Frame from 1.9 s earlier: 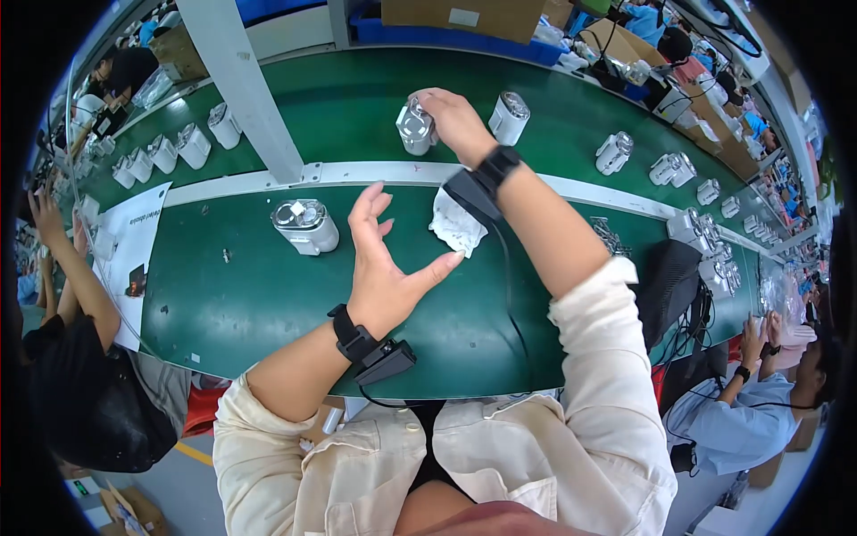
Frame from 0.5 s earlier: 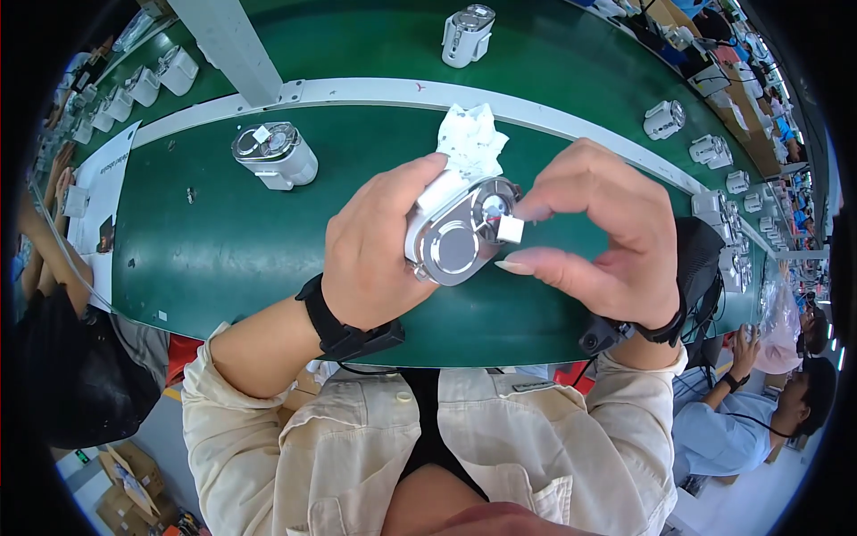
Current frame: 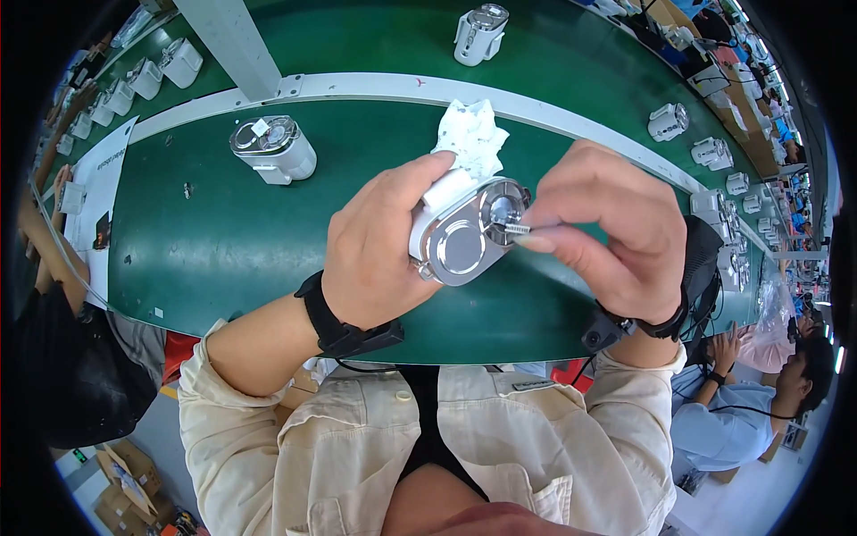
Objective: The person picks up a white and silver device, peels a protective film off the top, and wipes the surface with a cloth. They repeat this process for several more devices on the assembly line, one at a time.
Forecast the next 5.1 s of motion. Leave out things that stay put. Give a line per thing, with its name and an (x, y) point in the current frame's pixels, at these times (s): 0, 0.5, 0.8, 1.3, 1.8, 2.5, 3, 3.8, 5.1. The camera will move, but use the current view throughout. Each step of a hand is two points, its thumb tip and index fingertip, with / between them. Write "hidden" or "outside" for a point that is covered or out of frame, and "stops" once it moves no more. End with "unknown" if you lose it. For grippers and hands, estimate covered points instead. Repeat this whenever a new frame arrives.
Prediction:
white and silver device: (465, 228) (461, 212) (454, 201) (444, 208) (442, 214) (439, 205) (445, 234) (453, 238) (456, 254)
left hand: (472, 237)/(444, 156) (446, 202)/(438, 145) (440, 189)/(426, 137) (477, 246)/(444, 163) (467, 243)/(435, 161) (464, 220)/(433, 149) (478, 261)/(462, 171) (475, 267)/(464, 179) (483, 279)/(466, 193)
right hand: (533, 244)/(537, 218) (513, 193)/(511, 185) (495, 181)/(499, 177) (502, 198)/(503, 176) (489, 212)/(501, 190) (490, 179)/(441, 138) (479, 204)/(422, 151) (451, 221)/(425, 154) (471, 255)/(413, 145)

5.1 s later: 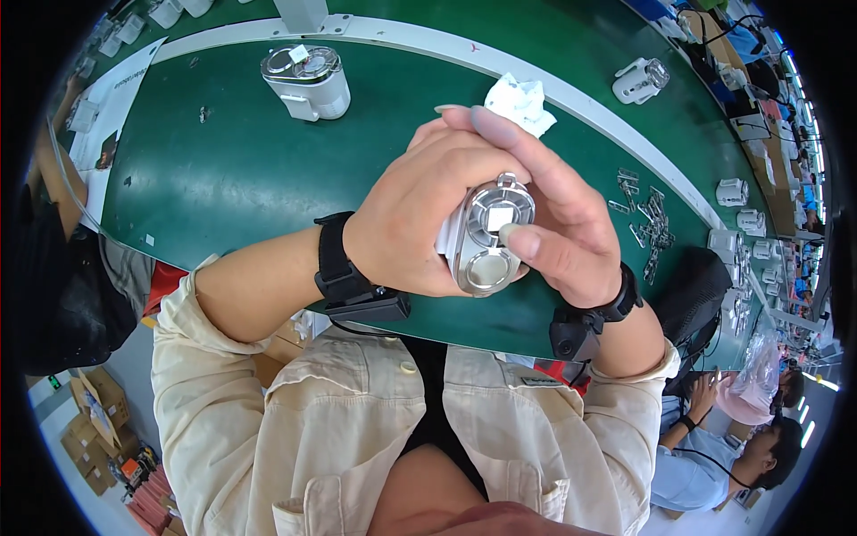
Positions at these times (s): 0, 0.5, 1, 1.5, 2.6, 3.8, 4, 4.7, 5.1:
white and silver device: (487, 234) (492, 219) (508, 113) (669, 115) stops
white and silver device: outside outside outside outside (497, 190) (481, 182) (481, 182) (475, 184) (471, 183)
left hand: (510, 267)/(521, 174) (510, 251)/(521, 166) (516, 203)/(476, 74) (536, 226)/(523, 113) (508, 218)/(513, 97) (482, 180)/(491, 114) (479, 170)/(486, 117) (492, 178)/(494, 127) (494, 182)/(488, 125)
right hand: (516, 242)/(478, 110) (504, 193)/(474, 107) (557, 63)/(514, 41) outside (578, 232)/(610, 152) (528, 171)/(536, 158) (520, 171)/(531, 156) (523, 189)/(540, 170) (518, 190)/(537, 166)

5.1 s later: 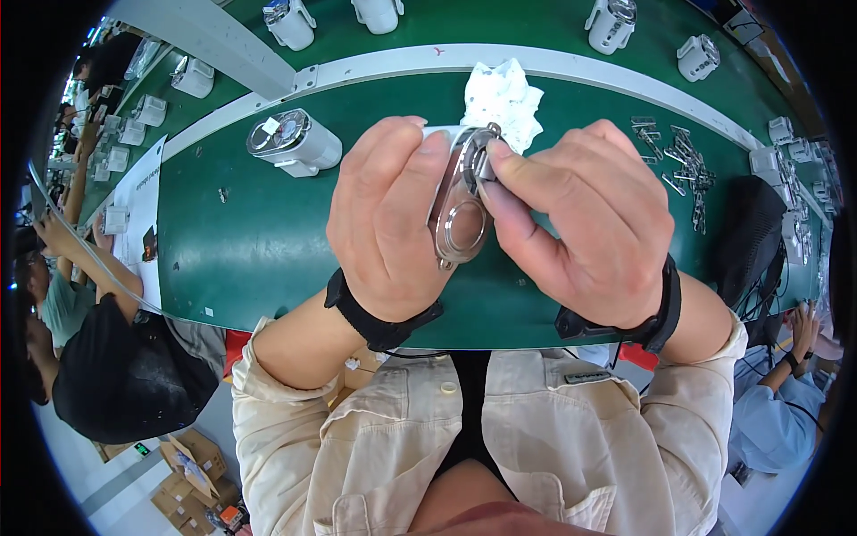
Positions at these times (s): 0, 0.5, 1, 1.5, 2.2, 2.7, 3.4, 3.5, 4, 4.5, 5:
white and silver device: (462, 194) (435, 161) (500, 215) (513, 227) (507, 225) (510, 222) (516, 225) (520, 225) (536, 230) (536, 207) (533, 209)
left hand: (479, 187)/(438, 137) (479, 178)/(416, 113) (522, 273)/(491, 147) (523, 259)/(501, 158) (523, 259)/(503, 158) (517, 269)/(496, 146) (530, 260)/(503, 154) (532, 258)/(505, 158) (526, 263)/(508, 172) (523, 251)/(498, 152) (519, 243)/(501, 150)
right hand: (505, 187)/(505, 158) (496, 164)/(475, 86) (529, 194)/(451, 110) (553, 239)/(528, 196) (560, 232)/(538, 189) (561, 219)/(541, 183) (550, 214)/(536, 181) (551, 214)/(538, 180) (544, 233)/(538, 195) (559, 206)/(544, 164) (547, 200)/(536, 171)

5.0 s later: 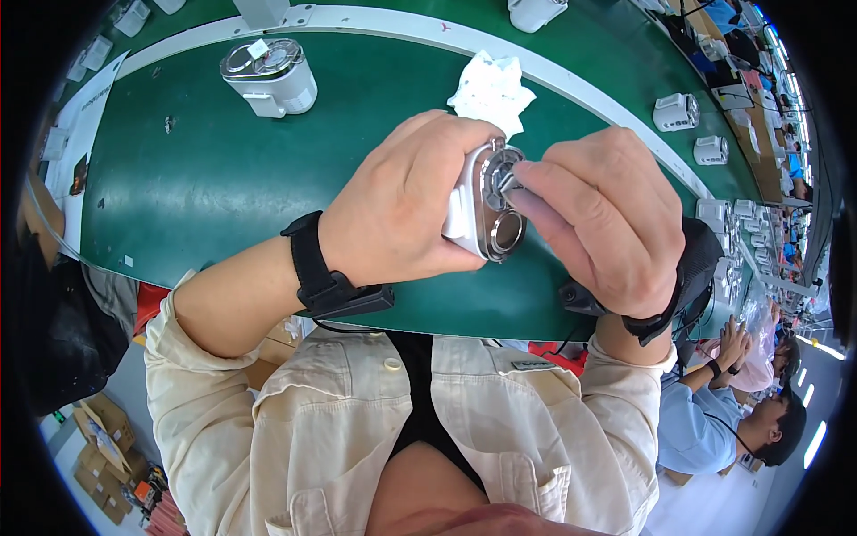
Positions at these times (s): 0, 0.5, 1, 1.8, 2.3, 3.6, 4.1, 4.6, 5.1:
white and silver device: (487, 201) (486, 202) (479, 188) (500, 226) (511, 229) (656, 89) (716, 119) stops
white and silver device: (536, 12) (536, 12) (536, 12) (536, 12) (536, 12) (536, 12) (664, 51) (504, 252) (523, 254)
left hand: (482, 231)/(505, 137) (481, 236)/(503, 142) (477, 232)/(489, 131) (478, 253)/(496, 161) (471, 250)/(484, 140) (484, 192)/(457, 65) (468, 181)/(448, 70) (485, 259)/(485, 128) (496, 240)/(515, 154)
right hand: (530, 195)/(539, 166) (523, 197)/(529, 169) (507, 204)/(503, 164) (489, 215)/(437, 114) (495, 178)/(438, 105) (676, 74)/(670, 79) (598, 72)/(618, 23) (574, 283)/(593, 225) (573, 243)/(578, 222)

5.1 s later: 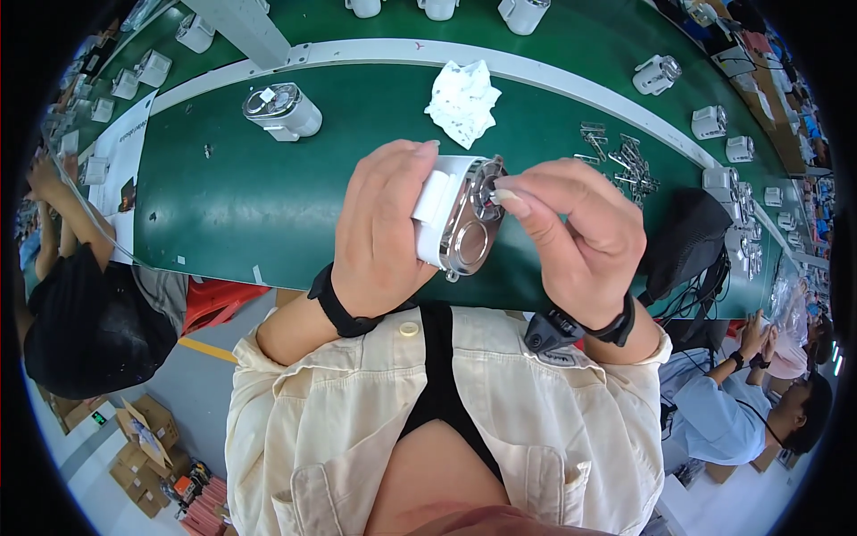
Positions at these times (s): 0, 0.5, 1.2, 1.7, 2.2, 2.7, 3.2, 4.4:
white and silver device: (458, 214) (461, 205) (460, 206) (455, 201) (450, 213) (458, 218) (440, 209) (450, 204)
left hand: (467, 218)/(435, 141) (469, 207)/(435, 137) (470, 206)/(447, 140) (467, 195)/(433, 136) (477, 217)/(437, 145) (480, 219)/(442, 153) (481, 227)/(420, 137) (475, 204)/(425, 133)
right hand: (507, 203)/(506, 184) (509, 201)/(513, 176) (507, 196)/(514, 169) (499, 197)/(505, 161) (532, 185)/(516, 137) (497, 192)/(450, 156) (521, 187)/(480, 137) (503, 193)/(513, 178)

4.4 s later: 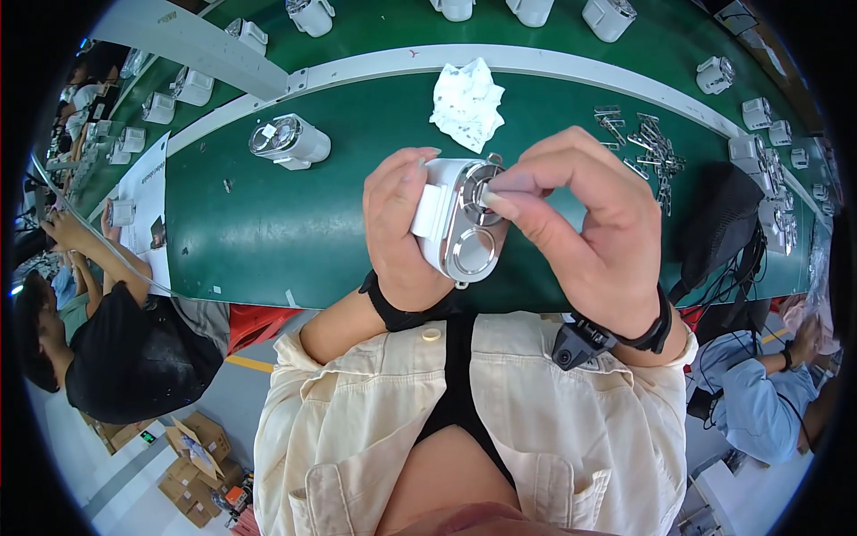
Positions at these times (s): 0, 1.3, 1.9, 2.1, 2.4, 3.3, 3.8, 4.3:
white and silver device: (461, 218) (458, 212) (460, 206) (458, 207) (455, 204) (443, 166) (409, 64) outside
white and silver device: (609, 17) (609, 17) (609, 17) (609, 17) (609, 17) (609, 17) (707, 36) (533, 106)
left hand: (489, 212)/(421, 154) (483, 213)/(413, 157) (479, 210)/(418, 143) (480, 211)/(421, 143) (482, 210)/(408, 156) (481, 192)/(424, 137) (456, 87)/(384, 56) outside
right hand: (508, 207)/(515, 191) (492, 183)/(445, 153) (501, 155)/(452, 135) (478, 187)/(443, 154) (484, 182)/(447, 151) (658, 31)/(697, 34) (663, 26)/(699, 41) (524, 101)/(569, 70)

